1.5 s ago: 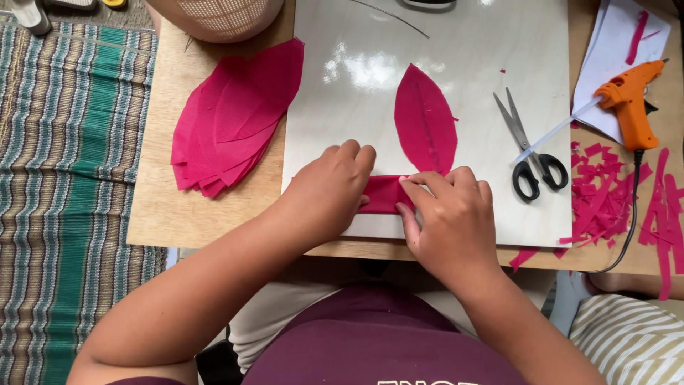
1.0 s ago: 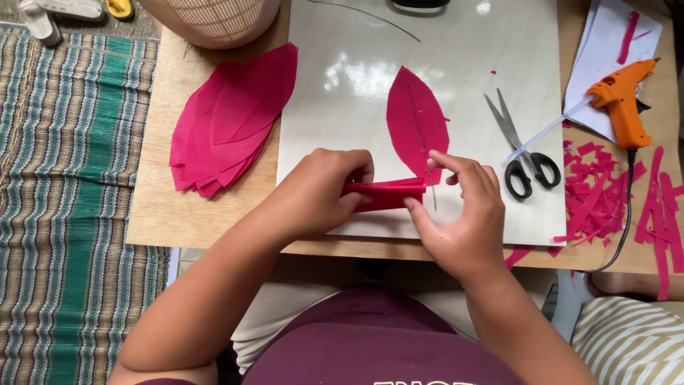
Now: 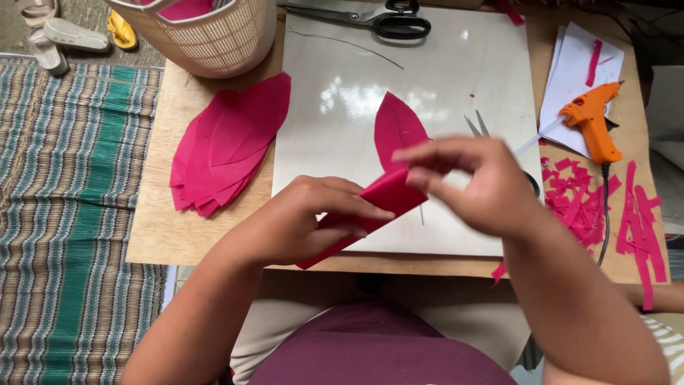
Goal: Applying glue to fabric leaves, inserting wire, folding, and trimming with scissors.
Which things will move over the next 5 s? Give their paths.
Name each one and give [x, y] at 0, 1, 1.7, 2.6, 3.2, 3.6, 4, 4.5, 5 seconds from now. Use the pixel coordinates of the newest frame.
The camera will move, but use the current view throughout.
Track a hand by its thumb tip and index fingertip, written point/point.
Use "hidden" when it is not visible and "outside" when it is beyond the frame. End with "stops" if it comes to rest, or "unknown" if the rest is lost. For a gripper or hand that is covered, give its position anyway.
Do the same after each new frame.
folded pink fabric piece: [369, 212] [323, 178] [328, 195] [340, 239] [340, 233] stops
large black-handled scissors: [366, 19] [370, 25] [540, 165] [450, 292] [444, 281] [442, 282] [434, 270] stops
left hand: [365, 230]/[392, 218] [327, 194]/[345, 171] [332, 219]/[353, 189] [350, 263]/[386, 228] [352, 255]/[385, 221] [350, 254]/[386, 224] [351, 252]/[387, 224] [351, 247]/[387, 222] [354, 252]/[390, 225]
right hand: [407, 176]/[396, 157] [418, 33]/[411, 13] [527, 249]/[489, 176] [483, 372]/[442, 316] [471, 355]/[442, 312] [458, 346]/[441, 308] [464, 347]/[434, 302] [444, 340]/[431, 298] [426, 327]/[429, 296]

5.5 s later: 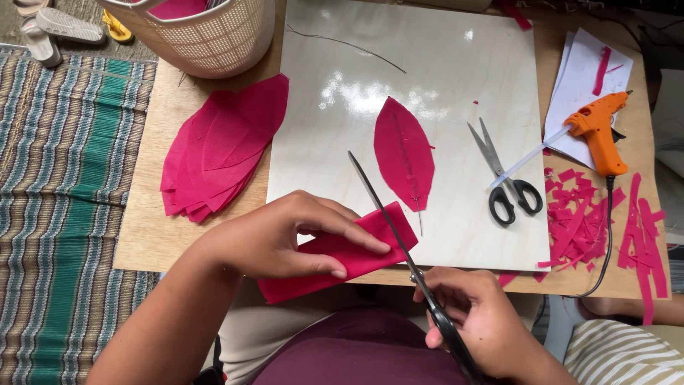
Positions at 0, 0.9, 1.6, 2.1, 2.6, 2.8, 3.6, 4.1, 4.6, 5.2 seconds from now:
folded pink fabric piece: [338, 251] [325, 259] [321, 242] [331, 246] [338, 235] [340, 231] [345, 240] [338, 239] [337, 236] [339, 233]
large black-handled scissors: [420, 279] [406, 270] [420, 292] [418, 291] [424, 282] [425, 279] [418, 265] [414, 261] [441, 255] [429, 290]
left hand: [350, 275]/[387, 250] [341, 280]/[378, 254] [338, 258]/[371, 233] [349, 261]/[379, 239] [357, 253]/[387, 228] [358, 247]/[389, 222] [365, 260]/[399, 236] [365, 259]/[396, 235] [357, 242]/[396, 229] [356, 239]/[369, 229]
right hand: [412, 337]/[419, 305] [399, 317]/[407, 306] [436, 346]/[407, 315] [430, 349]/[418, 324] [423, 332]/[424, 319] [429, 328]/[423, 314] [425, 316]/[414, 306] [409, 303]/[414, 305] [445, 302]/[419, 287] [441, 345]/[413, 309]

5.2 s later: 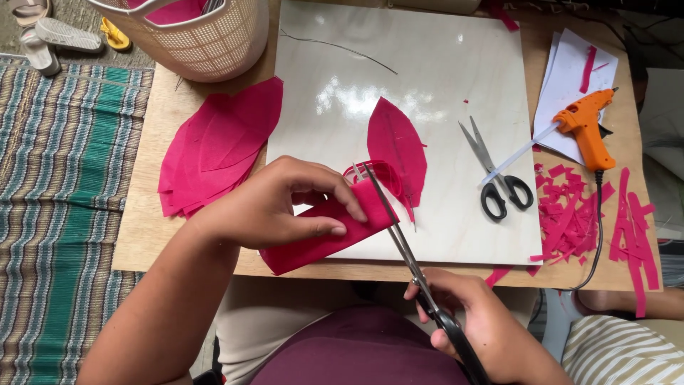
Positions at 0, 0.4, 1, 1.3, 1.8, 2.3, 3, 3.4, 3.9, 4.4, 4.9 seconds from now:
folded pink fabric piece: [331, 227] [334, 229] [332, 227] [332, 227] [338, 237] [339, 246] [343, 249] [358, 253] [370, 246] [332, 209] [343, 227]
large black-handled scissors: [421, 282] [417, 277] [416, 276] [416, 272] [414, 270] [407, 263] [482, 223] [490, 219] [508, 208] [449, 270] [427, 274]
left hand: [348, 232]/[360, 222] [352, 232]/[369, 222] [351, 234]/[370, 220] [351, 233]/[368, 216] [358, 241]/[377, 229] [362, 253]/[381, 241] [367, 255]/[387, 243] [381, 261]/[386, 257] [358, 253]/[392, 242] [323, 219]/[348, 196] [333, 234]/[361, 217]
right hand: [432, 334]/[406, 303] [425, 329]/[411, 309] [422, 326]/[417, 312] [412, 318]/[416, 311] [414, 320]/[414, 305] [401, 305]/[405, 298] [415, 264]/[421, 245] [411, 253]/[428, 243] [423, 240]/[439, 228] [459, 329]/[423, 286] [432, 324]/[421, 309]

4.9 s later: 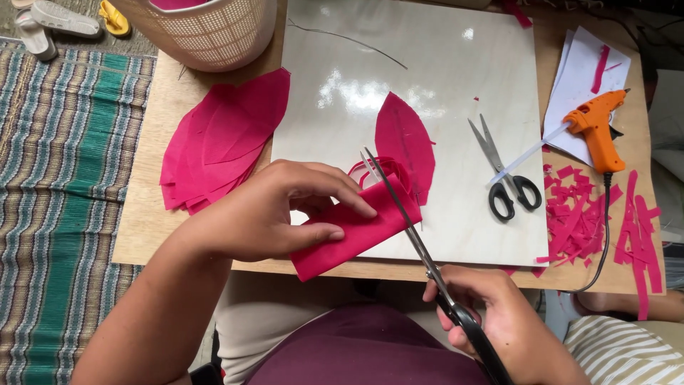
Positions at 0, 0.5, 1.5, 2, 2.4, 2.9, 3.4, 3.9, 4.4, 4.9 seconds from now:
large black-handled scissors: [436, 275] [434, 267] [427, 263] [422, 250] [419, 244] [419, 259] [421, 261] [420, 262] [420, 261] [416, 255]
left hand: [343, 233]/[373, 217] [342, 230]/[375, 214] [345, 232]/[379, 219] [352, 233]/[385, 223] [351, 228]/[381, 215] [350, 216]/[380, 199] [351, 219]/[383, 204] [354, 220]/[382, 205] [353, 226]/[385, 214] [355, 224]/[387, 209]
right hand: [442, 327]/[428, 310] [434, 323]/[429, 303] [422, 310]/[427, 299] [422, 293]/[417, 288] [418, 287]/[417, 287] [424, 303]/[413, 295] [425, 302]/[415, 295] [416, 304]/[423, 300] [422, 303]/[416, 296] [415, 295]/[415, 296]

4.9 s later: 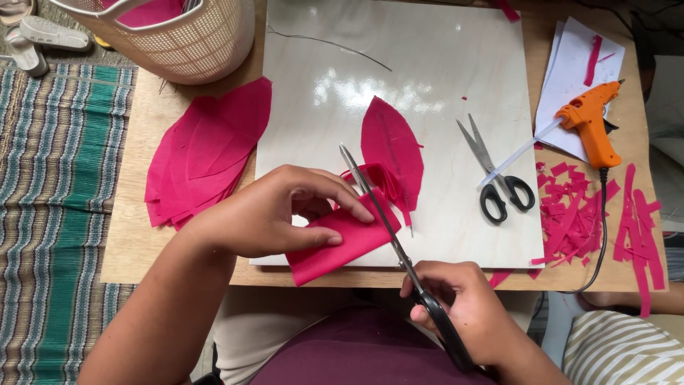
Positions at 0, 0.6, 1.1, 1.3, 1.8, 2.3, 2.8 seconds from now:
folded pink fabric piece: [344, 236] [343, 240] [360, 247] [359, 238] [358, 229] [345, 218] [346, 227]
large black-handled scissors: [406, 263] [415, 241] [469, 198] [472, 200] [472, 183] [424, 267] [420, 266]
left hand: [339, 236]/[371, 220] [343, 237]/[375, 220] [353, 245]/[385, 229] [351, 241]/[361, 244] [337, 236]/[365, 226] [330, 225]/[351, 209] [334, 237]/[358, 222]
right hand: [405, 306]/[408, 305] [410, 287]/[407, 281] [397, 244]/[414, 237] [395, 238]/[414, 233] [397, 227]/[409, 217] [432, 325]/[414, 294] [427, 318]/[421, 303]

